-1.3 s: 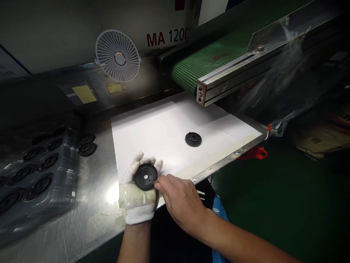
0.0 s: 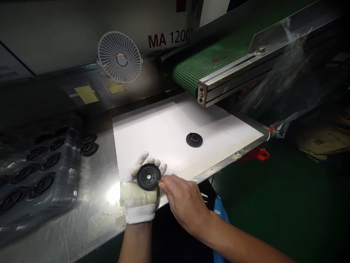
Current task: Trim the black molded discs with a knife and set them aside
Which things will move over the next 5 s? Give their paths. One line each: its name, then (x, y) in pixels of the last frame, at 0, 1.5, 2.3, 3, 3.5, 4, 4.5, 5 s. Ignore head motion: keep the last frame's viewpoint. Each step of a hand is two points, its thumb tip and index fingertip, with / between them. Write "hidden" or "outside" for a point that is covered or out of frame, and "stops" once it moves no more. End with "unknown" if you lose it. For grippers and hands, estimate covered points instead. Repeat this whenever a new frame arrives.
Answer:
black molded disc: (149, 177) hidden (94, 166) stops
black molded disc: (194, 140) (194, 140) (173, 143) (151, 179) (154, 178) (153, 175) stops
white utility knife: (185, 189) hidden (220, 160) (191, 181) (192, 187) (190, 191) (188, 193) (187, 192)
left hand: (142, 164)/(144, 155) (109, 159)/(110, 153) (181, 133)/(183, 130) (143, 162)/(145, 159) (150, 161)/(149, 157) (148, 161)/(148, 153) (147, 161)/(147, 155) (146, 161)/(145, 155)

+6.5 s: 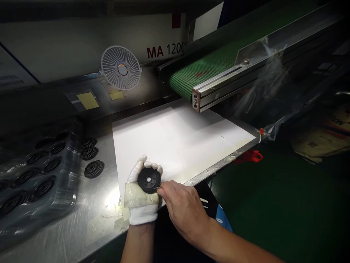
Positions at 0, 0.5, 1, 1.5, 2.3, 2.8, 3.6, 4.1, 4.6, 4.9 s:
black molded disc: (149, 180) (148, 179) (149, 180) (151, 180) (149, 179) (150, 179) (152, 174) (153, 184) stops
white utility knife: (184, 197) (183, 196) (185, 193) (188, 189) (184, 189) (184, 182) (189, 170) (174, 180) (178, 187) (176, 192)
left hand: (143, 163)/(143, 159) (142, 163)/(141, 159) (143, 163)/(142, 158) (144, 166)/(146, 157) (140, 166)/(142, 157) (143, 165)/(143, 156) (153, 168)/(151, 158) (155, 175)/(160, 169) (159, 178)/(163, 172) (157, 178)/(161, 172)
right hand: (162, 188)/(163, 194) (161, 189)/(163, 195) (164, 186)/(166, 192) (167, 184)/(168, 190) (171, 186)/(173, 192) (171, 184)/(172, 181) (190, 167)/(183, 167) (175, 180)/(168, 180) (174, 185)/(165, 187) (174, 189)/(164, 191)

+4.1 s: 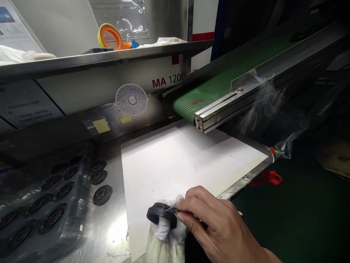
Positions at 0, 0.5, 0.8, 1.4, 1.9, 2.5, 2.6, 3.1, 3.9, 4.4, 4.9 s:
black molded disc: (162, 215) (163, 216) (163, 217) (163, 220) (167, 224) (165, 223) (165, 223) (167, 222) (167, 218) (164, 222) (162, 224)
white utility knife: (185, 213) (189, 222) (188, 227) (204, 206) (202, 223) (201, 220) (201, 221) (203, 251) (242, 219) (214, 220) (211, 220)
left hand: (164, 204)/(168, 196) (168, 208)/(172, 200) (166, 208)/(169, 200) (170, 211)/(169, 206) (171, 215)/(172, 207) (171, 215)/(171, 208) (172, 214)/(172, 207) (175, 214)/(174, 207) (152, 204)/(163, 188) (150, 203)/(157, 198) (158, 210)/(155, 201)
right hand: (186, 212)/(178, 212) (185, 219)/(175, 221) (185, 224)/(175, 225) (193, 207)/(187, 208) (192, 233)/(183, 229) (194, 224)/(180, 216) (194, 226)/(179, 217) (200, 251)/(181, 244) (225, 224)/(205, 178) (182, 221)/(181, 217) (178, 215)/(178, 216)

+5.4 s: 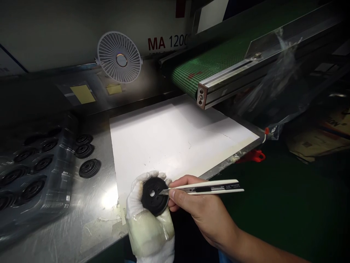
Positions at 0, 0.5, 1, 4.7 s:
left hand: (164, 186)/(151, 175) (154, 184)/(148, 175) (155, 185)/(147, 176) (98, 175)/(99, 162)

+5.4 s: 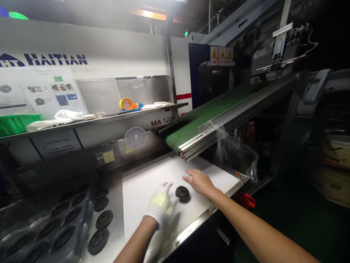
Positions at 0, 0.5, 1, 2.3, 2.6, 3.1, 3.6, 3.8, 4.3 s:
black molded disc: (182, 192) (192, 182) (162, 202) (146, 224) stops
white utility knife: hidden (211, 182) (186, 196) (175, 229) (175, 235) (175, 231) (175, 234) stops
left hand: (175, 200)/(171, 184) (195, 185)/(192, 177) (160, 193)/(160, 190) (141, 211)/(140, 206) (138, 209)/(137, 208) (140, 209)/(141, 205) (141, 213)/(142, 204) (141, 210)/(140, 207) (141, 212)/(142, 205)
right hand: (185, 181)/(187, 175) (201, 171)/(199, 171) (183, 194)/(180, 199) (159, 226)/(162, 234) (156, 231)/(158, 239) (158, 227)/(160, 235) (157, 231)/(160, 238) stops

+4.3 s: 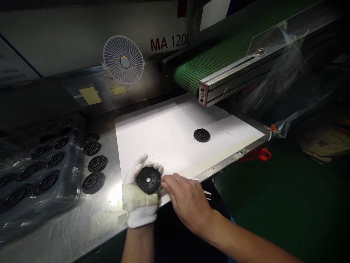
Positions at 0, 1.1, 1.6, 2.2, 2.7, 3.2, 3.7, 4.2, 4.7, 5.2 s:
black molded disc: (148, 180) (149, 179) (146, 180) (146, 180) (149, 179) (149, 178) (147, 179) (144, 179) (123, 182) (100, 185)
white utility knife: (186, 188) (187, 189) (184, 194) (185, 190) (185, 192) (184, 195) (184, 196) (185, 179) (234, 143) (241, 147)
left hand: (141, 165)/(142, 158) (142, 165)/(144, 156) (139, 166)/(136, 161) (136, 167)/(133, 162) (141, 166)/(143, 155) (141, 164)/(141, 157) (139, 163)/(138, 159) (135, 166)/(137, 158) (120, 184)/(121, 171) (216, 136)/(209, 129)
right hand: (164, 184)/(166, 188) (164, 184)/(165, 188) (161, 187)/(162, 192) (163, 186)/(162, 188) (162, 186)/(163, 189) (161, 190)/(163, 194) (163, 191)/(162, 193) (175, 177)/(184, 188) (221, 143)/(221, 143) (237, 143)/(224, 139)

